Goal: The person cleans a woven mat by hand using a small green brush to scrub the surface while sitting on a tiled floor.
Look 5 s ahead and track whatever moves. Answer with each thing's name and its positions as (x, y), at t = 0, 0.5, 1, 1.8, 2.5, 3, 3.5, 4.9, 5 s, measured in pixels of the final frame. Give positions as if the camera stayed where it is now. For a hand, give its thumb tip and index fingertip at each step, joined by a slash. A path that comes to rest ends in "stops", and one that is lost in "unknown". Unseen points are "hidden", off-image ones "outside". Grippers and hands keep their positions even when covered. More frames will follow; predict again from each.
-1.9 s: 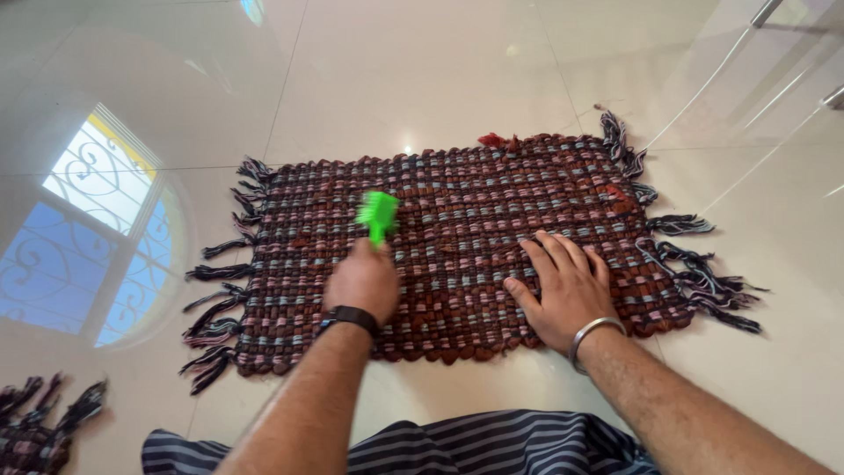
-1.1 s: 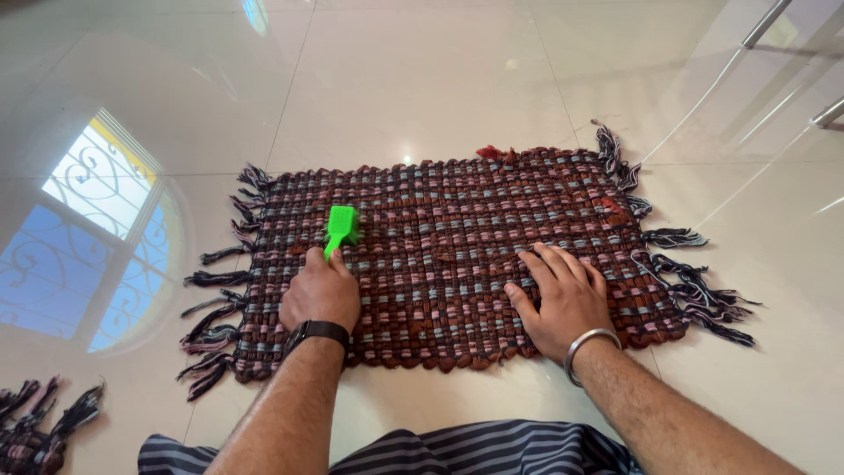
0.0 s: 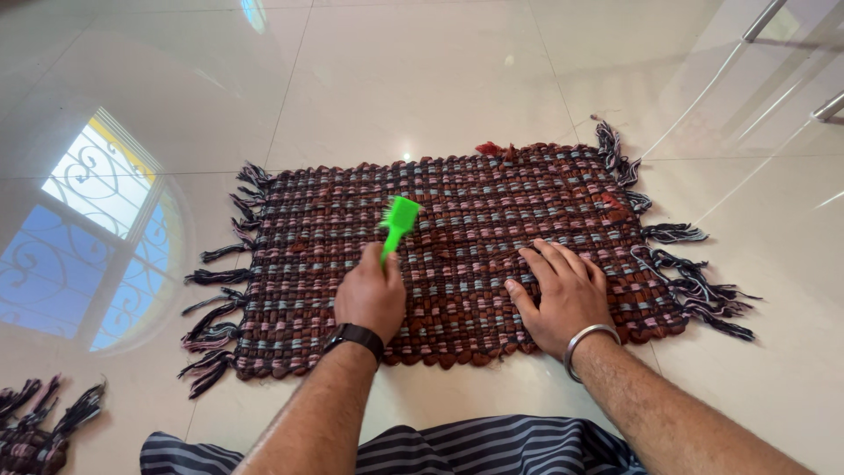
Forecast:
small green scrub brush: (392, 240) (316, 241) (373, 242) (370, 242) (358, 243) (363, 234) (308, 243) (321, 241) (327, 241)
left hand: (391, 254)/(384, 256) (322, 251)/(318, 260) (372, 256)/(365, 260) (369, 252)/(365, 268) (359, 255)/(351, 271) (364, 249)/(360, 266) (312, 254)/(309, 266) (322, 256)/(318, 270) (330, 255)/(325, 264)

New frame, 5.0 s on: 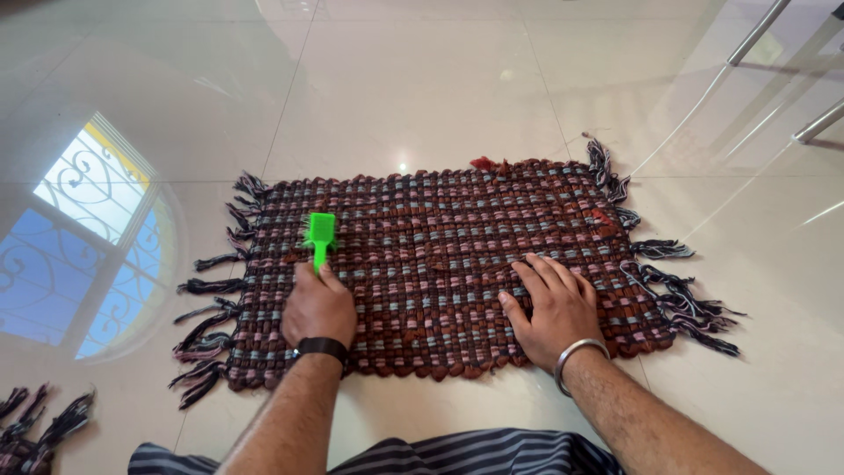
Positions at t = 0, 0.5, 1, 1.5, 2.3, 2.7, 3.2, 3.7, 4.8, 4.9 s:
small green scrub brush: (320, 251) (343, 250) (287, 252) (355, 251) (399, 256) (312, 252) (393, 256) (296, 258) (366, 248) (381, 253)
left hand: (323, 266)/(318, 273) (346, 264)/(339, 277) (293, 260)/(293, 274) (359, 261)/(355, 277) (400, 266)/(393, 270) (318, 263)/(316, 278) (395, 269)/(390, 280) (309, 267)/(308, 278) (362, 261)/(356, 269) (377, 263)/(371, 270)

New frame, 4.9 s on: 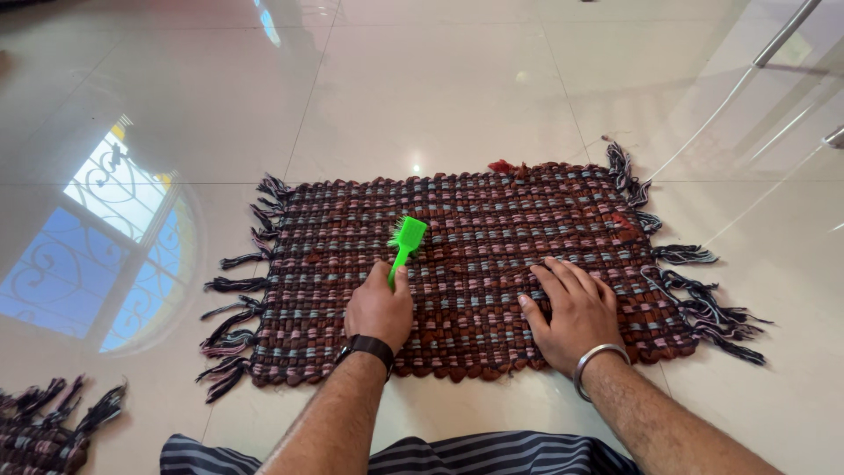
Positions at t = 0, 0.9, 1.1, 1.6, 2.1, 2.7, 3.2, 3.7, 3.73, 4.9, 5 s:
small green scrub brush: (401, 256) (362, 252) (306, 254) (360, 253) (413, 257) (495, 242) (598, 233) (490, 253) (502, 250) (530, 230) (463, 256)
left hand: (397, 266)/(390, 273) (366, 266)/(362, 275) (316, 264)/(314, 270) (363, 265)/(359, 280) (418, 263)/(429, 261) (460, 272)/(445, 252) (448, 308)/(410, 262) stops
right hand: (526, 300)/(538, 269) (524, 297)/(538, 267) (524, 300)/(537, 268) (527, 300)/(540, 269) (515, 293)/(527, 272) (499, 266)/(505, 283) (606, 253)/(611, 267) (501, 279)/(508, 297) (518, 275)/(524, 291) (525, 257)/(534, 266) (477, 280)/(484, 284)

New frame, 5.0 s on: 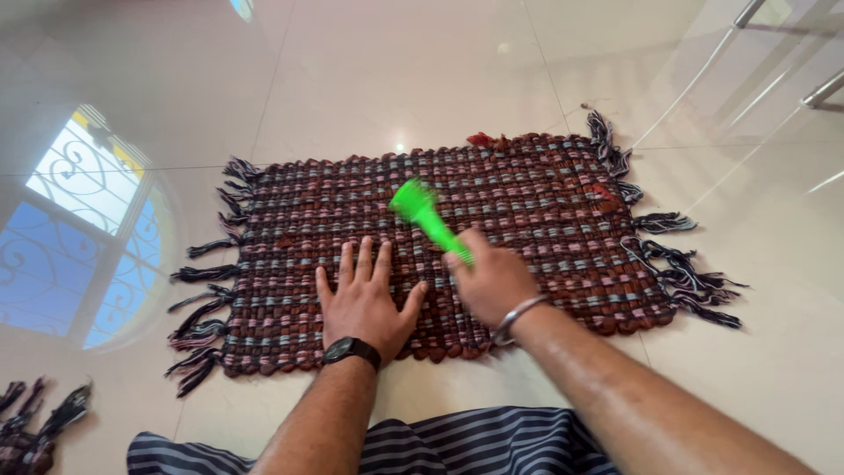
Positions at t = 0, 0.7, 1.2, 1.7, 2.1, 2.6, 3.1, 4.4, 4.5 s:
small green scrub brush: (439, 231) (479, 193) (613, 180) (451, 222) (491, 198) (531, 196) (432, 230) (416, 240) (421, 236)
right hand: (453, 255)/(462, 259) (486, 223)/(496, 225) (603, 202)/(614, 219) (470, 249)/(483, 266) (501, 224)/(511, 242) (547, 215)/(555, 237) (455, 254)/(466, 268) (442, 251)/(453, 264) (445, 253)/(459, 266)

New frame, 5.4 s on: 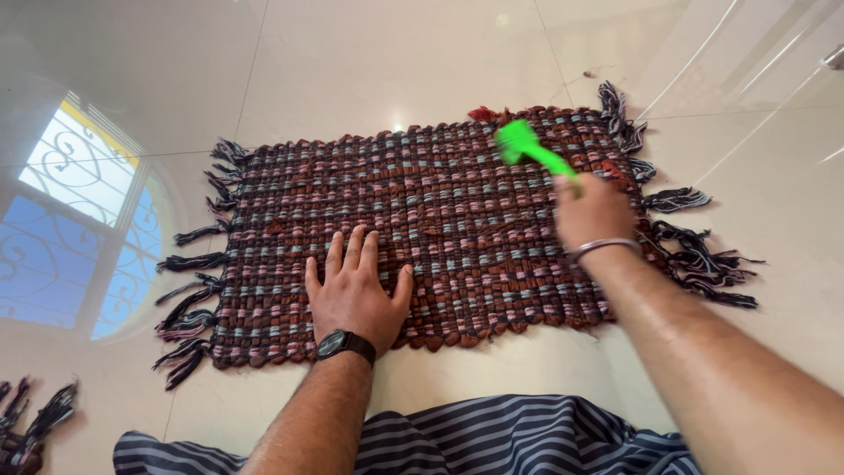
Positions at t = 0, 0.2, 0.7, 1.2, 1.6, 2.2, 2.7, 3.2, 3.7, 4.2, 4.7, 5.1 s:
small green scrub brush: (547, 158) (600, 147) (487, 179) (403, 231) (555, 162) (521, 170) (403, 231) (537, 156) (525, 171) (396, 233) (493, 174) (482, 183)
right hand: (562, 178)/(566, 202) (603, 160)/(609, 189) (507, 201)/(512, 215) (434, 239)/(452, 252) (564, 183)/(575, 205) (534, 196)/(540, 210) (426, 249)/(444, 258) (539, 184)/(545, 199) (537, 193)/(546, 210) (419, 250)/(437, 261) (503, 201)/(511, 221) (499, 206)/(511, 219)

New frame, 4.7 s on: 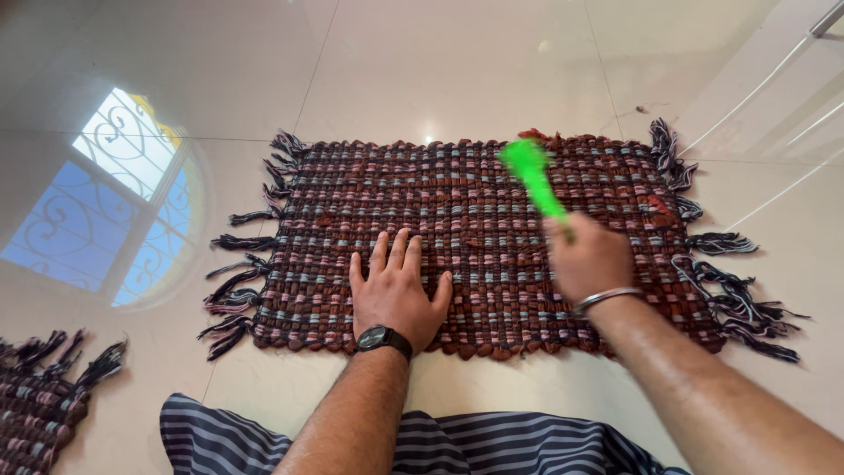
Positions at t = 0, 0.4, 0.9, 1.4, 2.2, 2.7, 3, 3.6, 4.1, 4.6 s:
small green scrub brush: (543, 194) (531, 201) (430, 237) (623, 189) (544, 196) (567, 192) (491, 204) (596, 189) (534, 200) (452, 236)
right hand: (551, 221)/(555, 242) (547, 225)/(555, 240) (453, 258)/(470, 272) (621, 207)/(623, 229) (548, 215)/(559, 243) (581, 211)/(586, 245) (514, 224)/(521, 247) (604, 204)/(607, 215) (549, 224)/(553, 235) (470, 253)/(482, 263)

